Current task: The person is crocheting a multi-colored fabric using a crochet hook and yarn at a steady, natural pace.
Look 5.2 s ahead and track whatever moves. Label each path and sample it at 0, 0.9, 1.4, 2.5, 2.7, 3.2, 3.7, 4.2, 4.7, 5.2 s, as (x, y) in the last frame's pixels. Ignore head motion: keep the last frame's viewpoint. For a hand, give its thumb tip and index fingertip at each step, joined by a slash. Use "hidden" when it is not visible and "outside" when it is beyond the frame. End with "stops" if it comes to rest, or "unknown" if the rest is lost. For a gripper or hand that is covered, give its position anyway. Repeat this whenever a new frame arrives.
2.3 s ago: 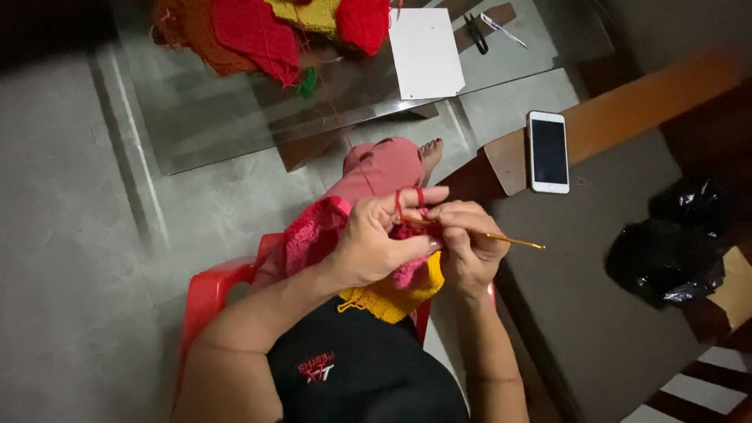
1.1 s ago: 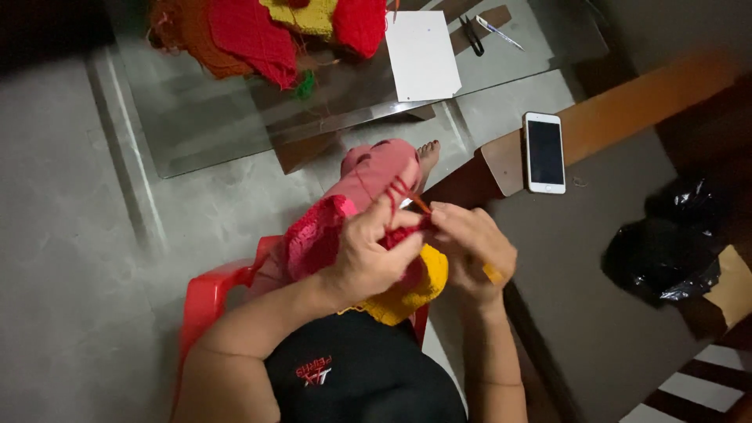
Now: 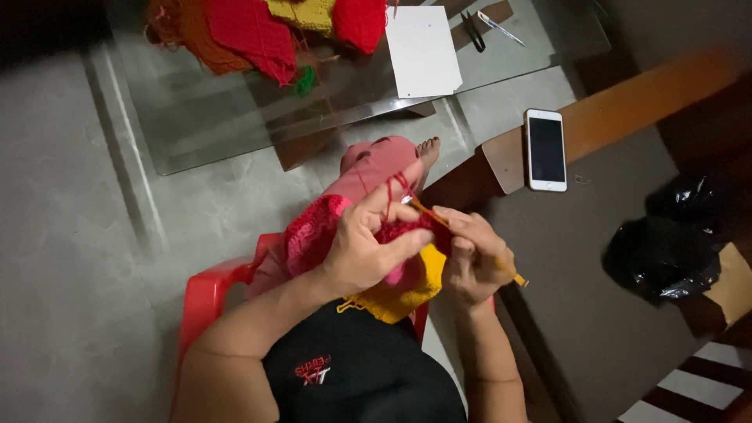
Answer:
gold crochet hook: (466, 241) (486, 250) (488, 230) (468, 236) (482, 239) (496, 233) (444, 254) (498, 251) (454, 238) (488, 253)
left hand: (427, 237)/(417, 179) (421, 253)/(433, 187) (443, 246)/(445, 185) (436, 248)/(406, 160) (436, 261)/(413, 174) (425, 257)/(427, 175) (423, 245)/(415, 175) (419, 238)/(420, 184) (428, 232)/(419, 181) (428, 243)/(428, 171)
right hand: (456, 242)/(448, 226) (487, 257)/(469, 242) (489, 232)/(467, 226) (458, 242)/(450, 232) (494, 249)/(480, 231) (515, 227)/(487, 224) (422, 252)/(429, 251) (523, 261)/(498, 252) (426, 229)/(429, 219) (491, 260)/(461, 235)

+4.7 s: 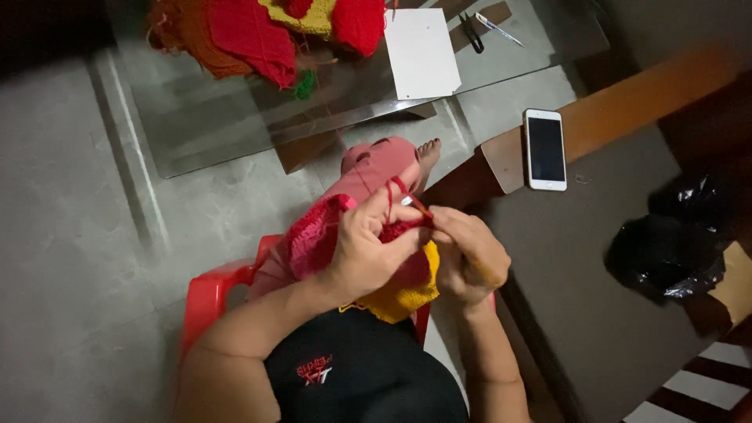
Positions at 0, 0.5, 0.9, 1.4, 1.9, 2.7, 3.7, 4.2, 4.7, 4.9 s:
gold crochet hook: (452, 237) (485, 251) (486, 237) (496, 226) (454, 242) (500, 256) (511, 260) (491, 234) (518, 230) (518, 226)
pink, yellow and red crochet fabric: (397, 274) (387, 266) (394, 269) (391, 262) (400, 278) (384, 273) (380, 268) (392, 270) (390, 259) (391, 261)
left hand: (427, 232)/(417, 181) (426, 243)/(425, 170) (426, 243)/(428, 183) (384, 218)/(378, 243) (444, 239)/(433, 155) (421, 248)/(429, 179) (414, 244)/(426, 185) (429, 235)/(429, 180) (376, 224)/(392, 153) (411, 224)/(387, 127)
right hand: (424, 228)/(427, 218) (488, 259)/(459, 234) (498, 239)/(476, 232) (516, 220)/(492, 223) (433, 254)/(443, 241) (512, 266)/(489, 248) (527, 270)/(504, 253) (503, 240)/(482, 226) (543, 228)/(517, 227) (542, 220)/(520, 220)

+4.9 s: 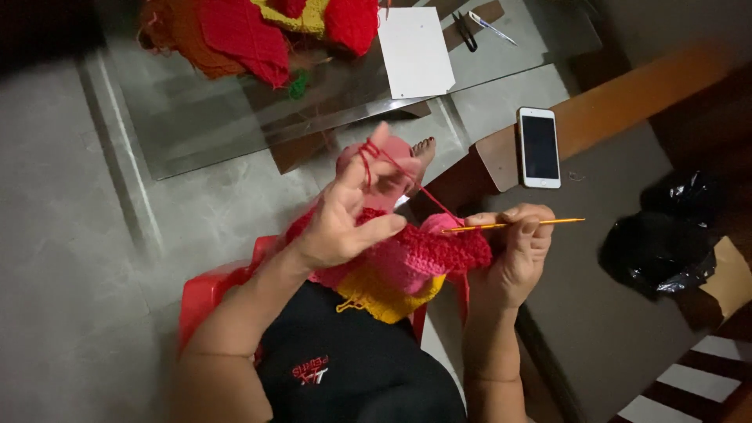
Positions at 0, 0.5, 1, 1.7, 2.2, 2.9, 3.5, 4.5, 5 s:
gold crochet hook: (513, 224) (497, 227) (498, 248) (471, 269) (498, 269) (426, 257) (432, 235) (456, 34) (453, 42)
pink, yellow and red crochet fabric: (388, 261) (393, 274) (395, 280) (389, 274) (388, 266) (365, 279) (326, 256) (333, 131) (355, 117)
left hand: (406, 224)/(382, 127) (400, 289)/(417, 140) (446, 274)/(428, 164) (422, 235)/(417, 169) (418, 243)/(415, 165) (409, 242)/(406, 180) (365, 224)/(373, 161) (361, 3)/(352, 25) (370, 20)/(357, 19)
right hand: (536, 219)/(516, 219) (522, 220)/(499, 219) (518, 253)/(500, 239) (465, 270)/(450, 242) (512, 287)/(488, 265) (412, 264)/(409, 246) (441, 247)/(422, 229) (479, 8)/(462, 25) (466, 29)/(453, 38)

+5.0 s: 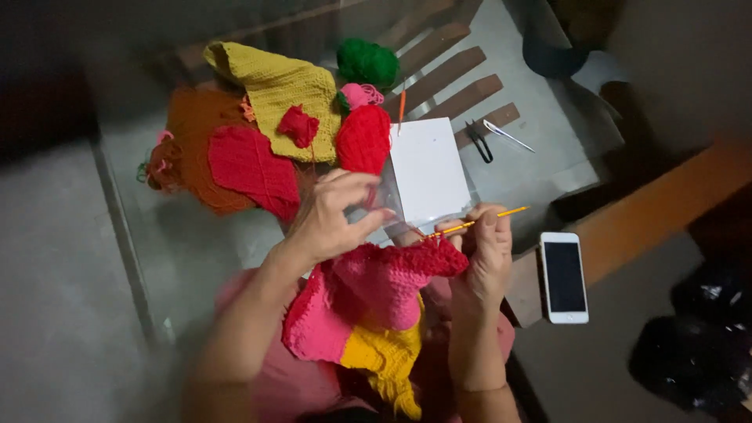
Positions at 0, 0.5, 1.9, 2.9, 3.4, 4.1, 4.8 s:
gold crochet hook: (477, 222) (442, 251) outside outside outside outside outside
pink, yellow and red crochet fabric: (370, 300) (370, 302) outside outside outside outside outside
left hand: (388, 212)/(374, 207) (407, 232)/(381, 171) outside outside outside outside outside
right hand: (492, 213)/(477, 216) (427, 243)/(422, 237) outside outside outside outside outside

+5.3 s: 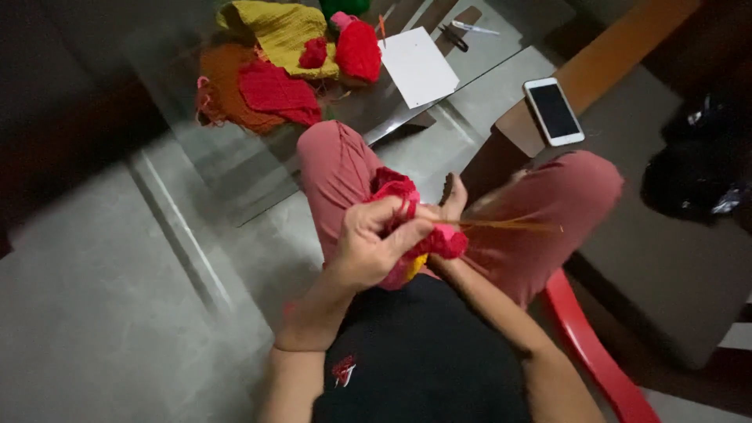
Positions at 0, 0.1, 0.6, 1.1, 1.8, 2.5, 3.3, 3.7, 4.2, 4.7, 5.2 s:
gold crochet hook: (488, 224) (479, 191) hidden hidden (491, 203) (480, 210) (515, 223) (517, 237) (523, 229) (521, 220) (491, 214)
pink, yellow and red crochet fabric: (411, 249) (405, 246) (350, 229) (420, 234) (425, 251) (419, 256) (418, 257) (415, 255) (416, 257) (417, 255) (434, 249)
left hand: (435, 219)/(436, 220) (429, 199)/(432, 198) (296, 184)/(278, 185) (421, 123)/(422, 139) (458, 209)/(446, 154) (456, 217)/(445, 168) (447, 226)/(453, 184) (435, 231)/(442, 207) (448, 227)/(451, 180) (444, 222)/(445, 182) (446, 213)/(451, 185)
right hand: (424, 209)/(463, 179) (420, 206)/(464, 177) (394, 231)/(383, 206) (475, 254)/(488, 226) (477, 192)/(464, 183) (478, 206)/(462, 196) (511, 224)/(488, 219) (516, 236)/(493, 228) (532, 229)/(504, 227) (534, 222)/(506, 221) (472, 209)/(467, 198)

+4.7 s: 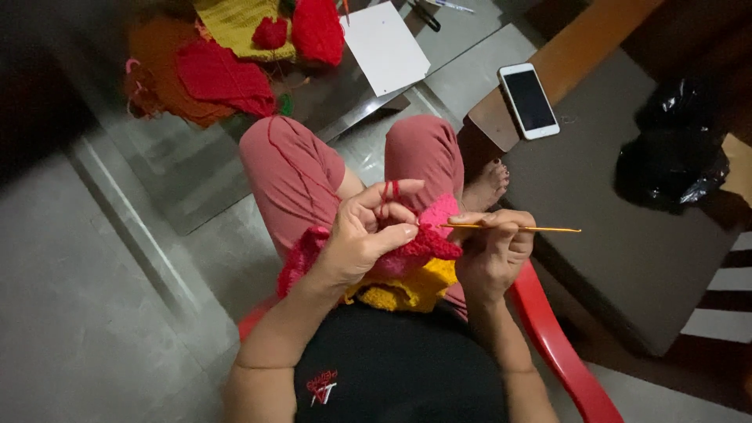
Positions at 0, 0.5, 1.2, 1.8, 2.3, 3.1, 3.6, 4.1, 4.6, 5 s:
gold crochet hook: (503, 228) (471, 225) (464, 234) (488, 230) (512, 244) (502, 227) (508, 224) (498, 225) (496, 230) (474, 223)
pink, yellow and red crochet fabric: (391, 268) (409, 264) (404, 269) (400, 262) (401, 260) (402, 262) (398, 263) (401, 263) stops
left hand: (420, 234)/(422, 187) (422, 223)/(428, 193) (428, 234)/(431, 191) (429, 226)/(433, 201) (429, 223)/(425, 192) (431, 225)/(428, 202) (427, 224)/(422, 205) (430, 224)/(431, 209) (431, 227)/(431, 206) (417, 219)/(389, 153)
right hand: (517, 231)/(487, 227) (451, 218)/(446, 206) (448, 219)/(438, 215) (471, 226)/(457, 219) (511, 239)/(471, 224) (510, 225)/(468, 217) (508, 215)/(465, 209) (508, 221)/(466, 217) (495, 227)/(459, 220) (475, 222)/(450, 206)

